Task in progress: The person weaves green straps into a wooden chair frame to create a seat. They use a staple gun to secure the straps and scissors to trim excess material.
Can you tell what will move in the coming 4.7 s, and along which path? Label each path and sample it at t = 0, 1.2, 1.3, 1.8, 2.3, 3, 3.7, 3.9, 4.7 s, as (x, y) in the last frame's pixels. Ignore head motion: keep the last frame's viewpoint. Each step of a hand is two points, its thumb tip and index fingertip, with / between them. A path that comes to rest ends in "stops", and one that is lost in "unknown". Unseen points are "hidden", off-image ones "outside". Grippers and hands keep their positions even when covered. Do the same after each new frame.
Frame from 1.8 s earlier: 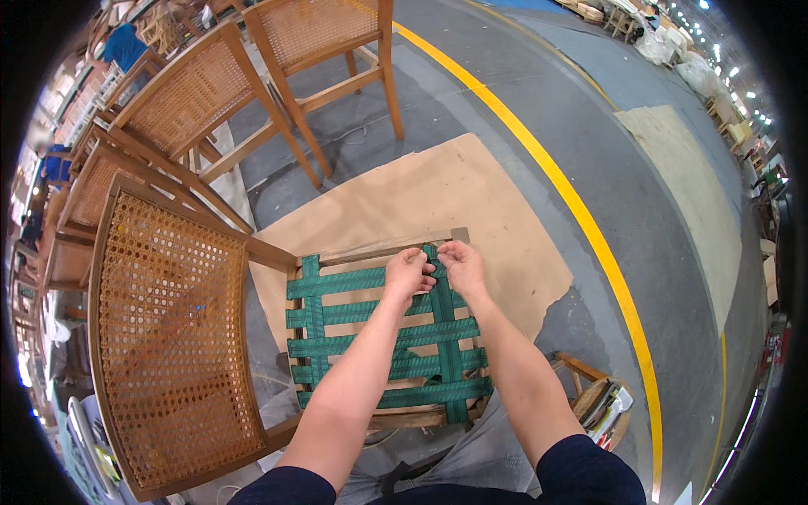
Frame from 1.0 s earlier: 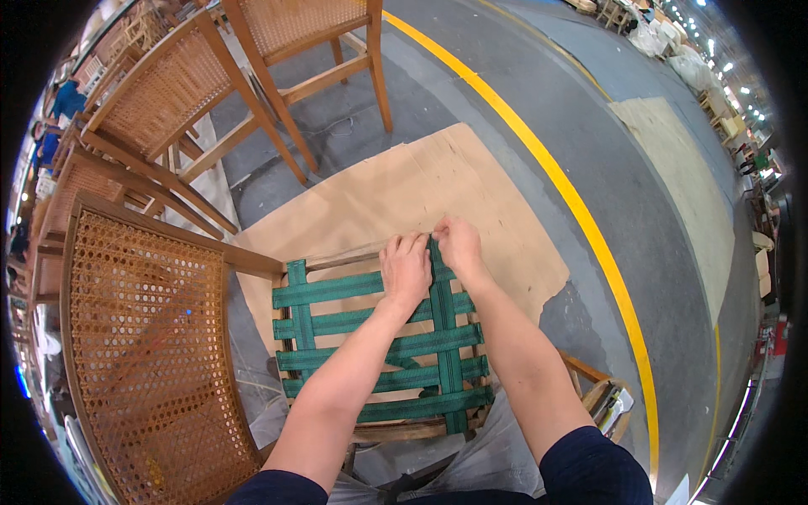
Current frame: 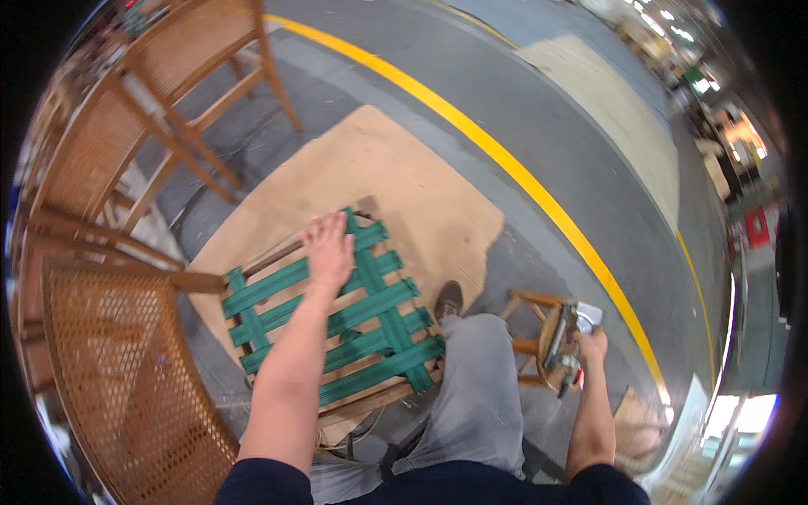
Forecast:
grey pneumatic staple gun: (572, 336) (348, 233) (348, 234) (346, 236) (357, 230) (570, 334) (578, 368) stops
green webbing strap: (384, 303) (400, 300) (401, 300) (402, 297) (400, 296) (380, 306) (384, 308) (386, 308) (389, 318)
left hand: (353, 235)/(344, 210) (353, 244)/(348, 224) (353, 244)/(348, 225) (352, 244)/(347, 232) (348, 242)/(348, 229) (373, 380)/(392, 384) (380, 363)/(386, 360) (422, 364)/(418, 359) (407, 372)/(416, 367)
right hand: (578, 336)/(591, 323) (341, 214)/(355, 223) (341, 214)/(355, 223) (337, 218)/(350, 223) (348, 211)/(359, 214) (572, 301)/(564, 306) (579, 335)/(588, 321) (498, 350)/(500, 334) (403, 360)/(413, 354)

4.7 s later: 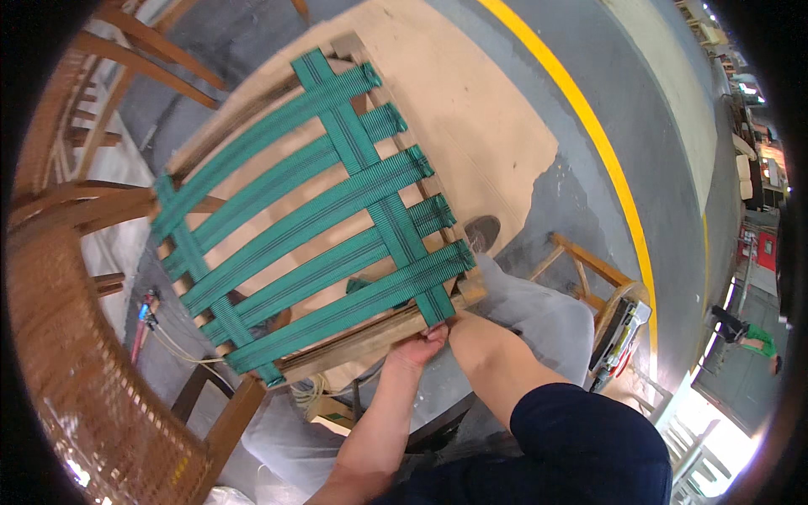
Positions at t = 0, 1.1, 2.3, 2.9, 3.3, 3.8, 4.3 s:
grey pneumatic staple gun: (621, 336) (623, 326) (476, 391) (423, 428) (507, 499) outside (431, 497)
green webbing strap: (394, 227) (380, 208) (428, 211) (412, 208) (437, 251) (425, 288) (416, 269)
left hand: (412, 302)/(424, 298) (393, 255)/(404, 264) (424, 258)/(422, 252) (417, 255)/(418, 252) (448, 310)/(441, 314) (422, 296)/(439, 300) (401, 250)/(428, 261)
right hand: (407, 284)/(420, 276) (623, 327)/(635, 323) (460, 335)/(470, 328) (440, 344)/(450, 340) (519, 347)/(520, 347) (495, 342)/(496, 335) (455, 325)/(465, 320)

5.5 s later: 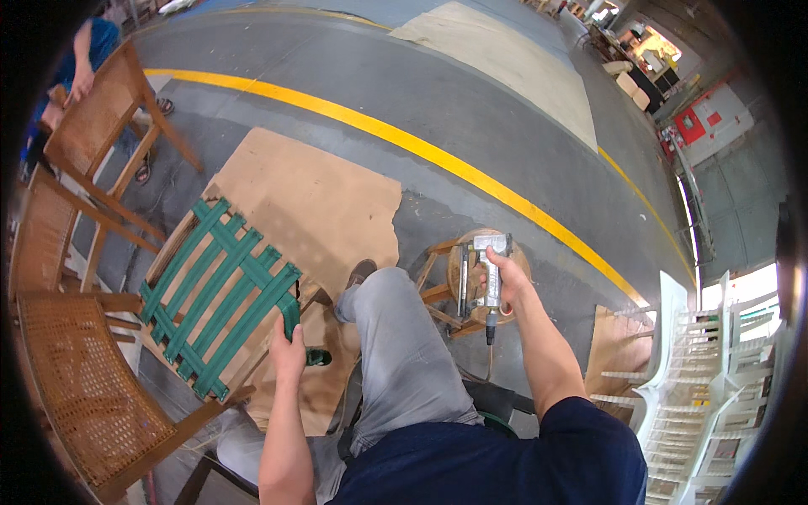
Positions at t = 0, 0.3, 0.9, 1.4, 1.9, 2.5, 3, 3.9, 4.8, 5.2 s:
grey pneumatic staple gun: (487, 271) (492, 271) (454, 241) stops
red and white handled scissors: (508, 304) (508, 304) (521, 305) (328, 287) (342, 279) (500, 275) (491, 275) (469, 275) stops
green webbing strap: (285, 306) (284, 309) (286, 321) (277, 320) (258, 344) (274, 349) (267, 379) (248, 343) (247, 324) (243, 321)
left hand: (298, 324)/(282, 310) (294, 320)/(284, 307) (278, 325)/(289, 327) (259, 300)/(272, 303) (247, 332)/(257, 334) (265, 348)/(270, 355) (256, 371)/(257, 364) (252, 370)/(242, 356) (223, 317)/(226, 306) (203, 279)/(208, 268)
right hand: (486, 244)/(479, 252) (487, 254)/(486, 261) (514, 303)/(518, 285) (354, 294)/(329, 276) (357, 278)/(342, 261) (497, 272)/(506, 254) (453, 230)/(456, 210) (237, 317)/(246, 319) (223, 280)/(228, 277) (202, 244)/(206, 242)

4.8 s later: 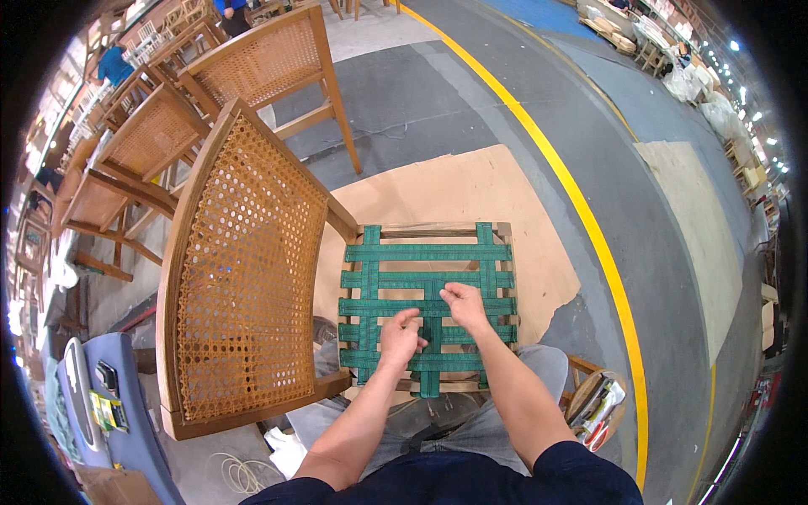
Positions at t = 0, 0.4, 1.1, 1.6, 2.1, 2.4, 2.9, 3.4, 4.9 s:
grey pneumatic staple gun: (597, 404) (597, 404) (597, 404) (597, 404) (597, 404) (597, 404) (597, 404) hidden (447, 239)
green webbing strap: (431, 338) (426, 331) (415, 323) (427, 313) (426, 312) (428, 311) (426, 309) (434, 319) (428, 318)
left hand: (418, 319)/(424, 310) (419, 271)/(426, 264) (399, 374)/(403, 374) (423, 338)/(424, 339) (416, 234)/(419, 242) (422, 238)/(420, 238) (422, 244)/(419, 228) (427, 245)/(421, 223) (429, 246)/(423, 224)
right hand: (438, 290)/(441, 289) (444, 248)/(445, 246) (423, 240)/(427, 236) (428, 234)/(430, 231) (430, 238)/(431, 231) (431, 238)/(431, 235) (428, 225)/(429, 223) (610, 331)/(611, 328) (434, 221)/(444, 223)

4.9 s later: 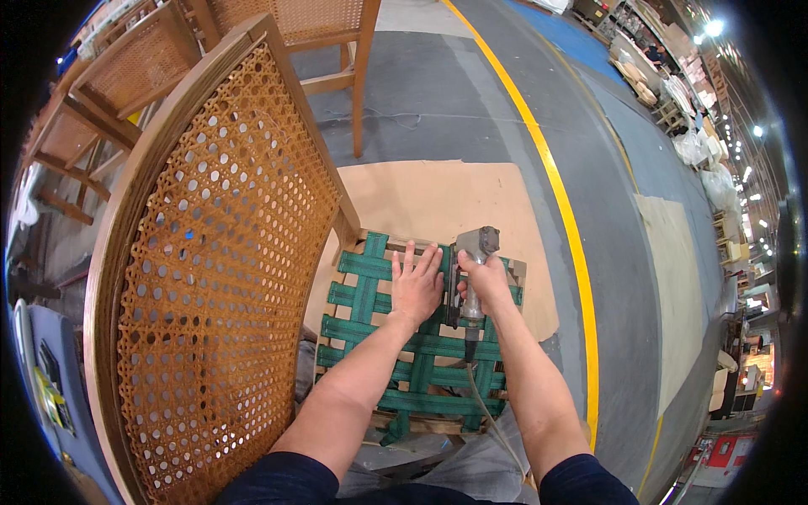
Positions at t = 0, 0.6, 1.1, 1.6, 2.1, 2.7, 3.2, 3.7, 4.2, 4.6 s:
grey pneumatic staple gun: (470, 278) (463, 279) (454, 281) (462, 285) (589, 385) (570, 454) (555, 469) stops
green webbing strap: (423, 353) (424, 356) (423, 358) (425, 355) (429, 358) (417, 362) (423, 335) (415, 339) (409, 362) (421, 357)
wooden cane-back chair with green webbing: (331, 328) (331, 328) (331, 328) (331, 328) (331, 328) (331, 328) (330, 322) (329, 328) (334, 307) (342, 305)
left hand: (441, 274)/(440, 248) (440, 274)/(439, 249) (434, 269)/(428, 264) (434, 268)/(429, 264) (416, 328)/(416, 320) (395, 408)/(391, 395) (409, 401)/(392, 392) (401, 384)/(390, 382) (385, 400)/(391, 401) (413, 404)/(421, 413)
right hand: (458, 251)/(465, 254) (451, 253)/(458, 262) (442, 255)/(447, 265) (450, 259)/(460, 260) (587, 353)/(585, 352) (591, 437)/(578, 438) (558, 430)/(569, 419) (500, 405)/(509, 386) (410, 411)/(417, 411) (439, 390)/(436, 392)

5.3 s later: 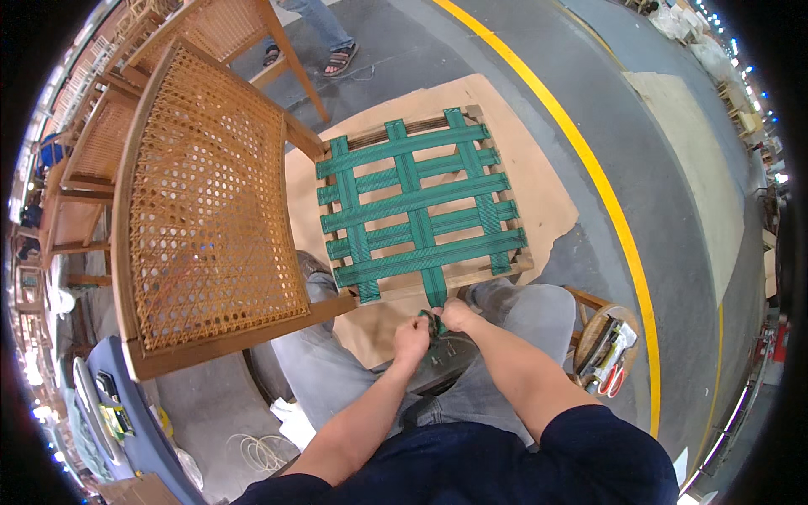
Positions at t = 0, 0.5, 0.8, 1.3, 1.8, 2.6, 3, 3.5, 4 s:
grey pneumatic staple gun: (609, 350) (609, 350) (609, 350) (609, 350) (620, 348) (501, 302) (476, 303) (465, 309) (511, 310)
green webbing strap: (423, 237) (424, 248) (419, 260) (424, 239) (416, 219) (439, 225) (439, 224) (443, 225) (426, 229)
left hand: (424, 317)/(431, 322) (417, 292)/(430, 287) (413, 283)/(424, 277) (426, 271)/(438, 270) (432, 257)/(443, 260) (440, 255)/(451, 256) (441, 259)/(452, 260) (440, 260)/(451, 262) (441, 309)/(443, 307)
right hand: (429, 306)/(436, 315) (437, 295)/(439, 302) (428, 280)/(433, 285) (450, 308)/(453, 298) (617, 342)/(628, 341) (490, 287)/(493, 287) (456, 289)/(461, 297) (445, 296)/(450, 305) (500, 288)/(501, 289)

